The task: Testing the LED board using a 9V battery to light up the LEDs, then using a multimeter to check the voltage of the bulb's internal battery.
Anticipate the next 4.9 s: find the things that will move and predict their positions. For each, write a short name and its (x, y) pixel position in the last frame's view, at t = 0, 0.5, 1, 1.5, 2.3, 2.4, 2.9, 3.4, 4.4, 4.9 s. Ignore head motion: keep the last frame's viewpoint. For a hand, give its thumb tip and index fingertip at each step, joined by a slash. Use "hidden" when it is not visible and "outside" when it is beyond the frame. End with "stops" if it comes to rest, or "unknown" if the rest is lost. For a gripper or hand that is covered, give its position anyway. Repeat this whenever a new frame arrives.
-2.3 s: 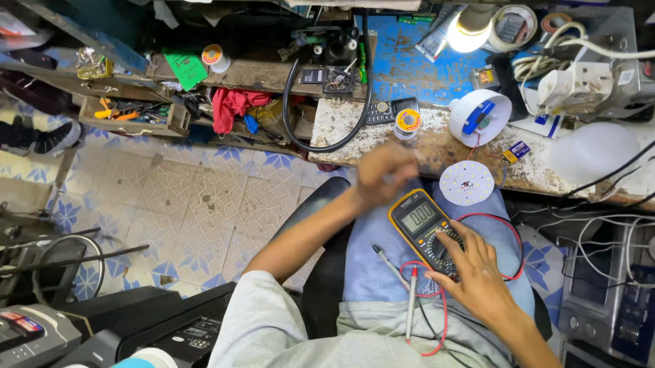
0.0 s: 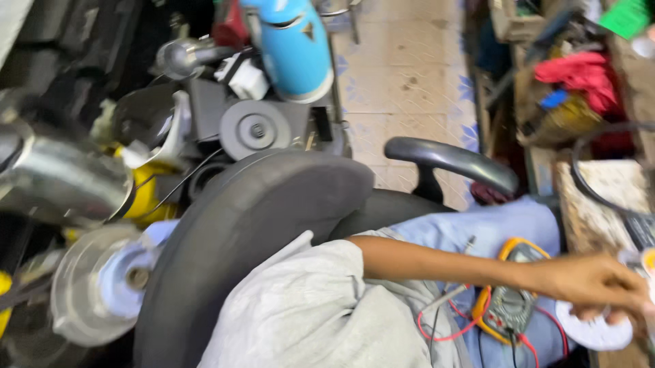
left hand: (649, 314)/(644, 326) outside outside outside outside outside outside outside outside outside
right hand: (625, 344)/(613, 334) outside outside outside outside outside outside outside outside outside

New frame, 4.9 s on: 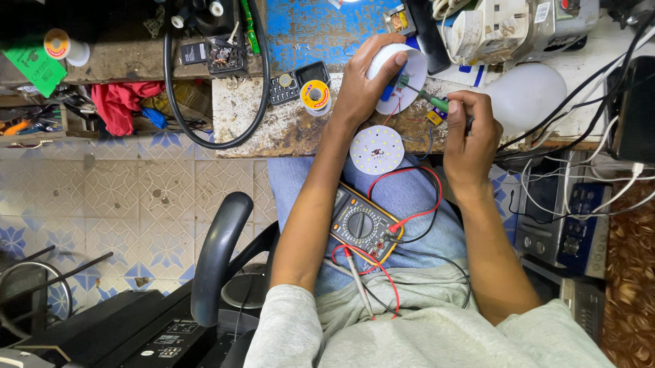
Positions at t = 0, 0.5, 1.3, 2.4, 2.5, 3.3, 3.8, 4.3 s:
right hand: (460, 108)/(453, 103) (448, 112)/(444, 111) (459, 111)/(454, 106) (444, 114)/(441, 110) (444, 114)/(446, 106) (443, 116)/(440, 112) (443, 115)/(454, 103) (446, 117)/(451, 103)

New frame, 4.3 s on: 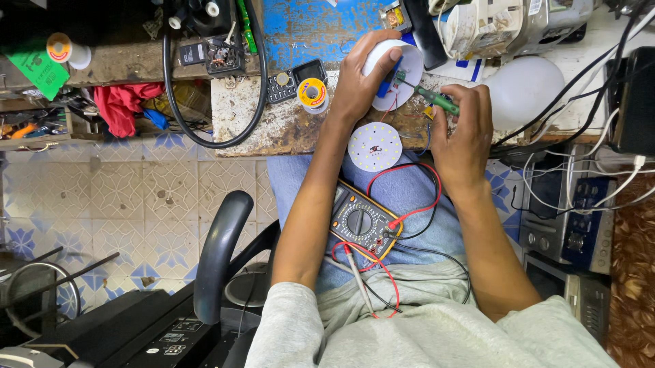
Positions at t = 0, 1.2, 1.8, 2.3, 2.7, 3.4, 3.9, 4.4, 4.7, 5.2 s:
right hand: (441, 112)/(446, 98) (447, 110)/(451, 107) (442, 109)/(445, 103) (441, 108)/(447, 104) (440, 106)/(453, 90) (450, 98)/(456, 105) (450, 98)/(446, 91) (448, 101)/(451, 107) (443, 102)/(452, 95) (456, 98)/(451, 103)

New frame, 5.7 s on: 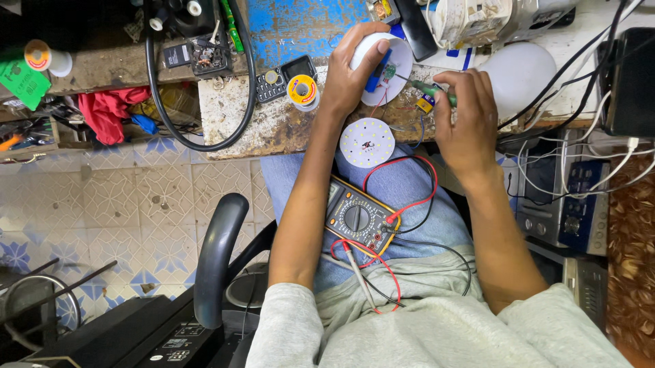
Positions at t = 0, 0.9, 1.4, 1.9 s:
white bulb housing with blue battery: (384, 68) (382, 69) (382, 69) (371, 67)
green-handled screwdriver: (430, 91) (430, 92) (429, 92) (458, 109)
left hand: (385, 48)/(391, 39) (384, 49)/(390, 38) (384, 50)/(391, 39) (375, 48)/(377, 36)
right hand: (442, 96)/(440, 88) (439, 105)/(440, 90) (441, 110)/(443, 96) (472, 126)/(478, 114)

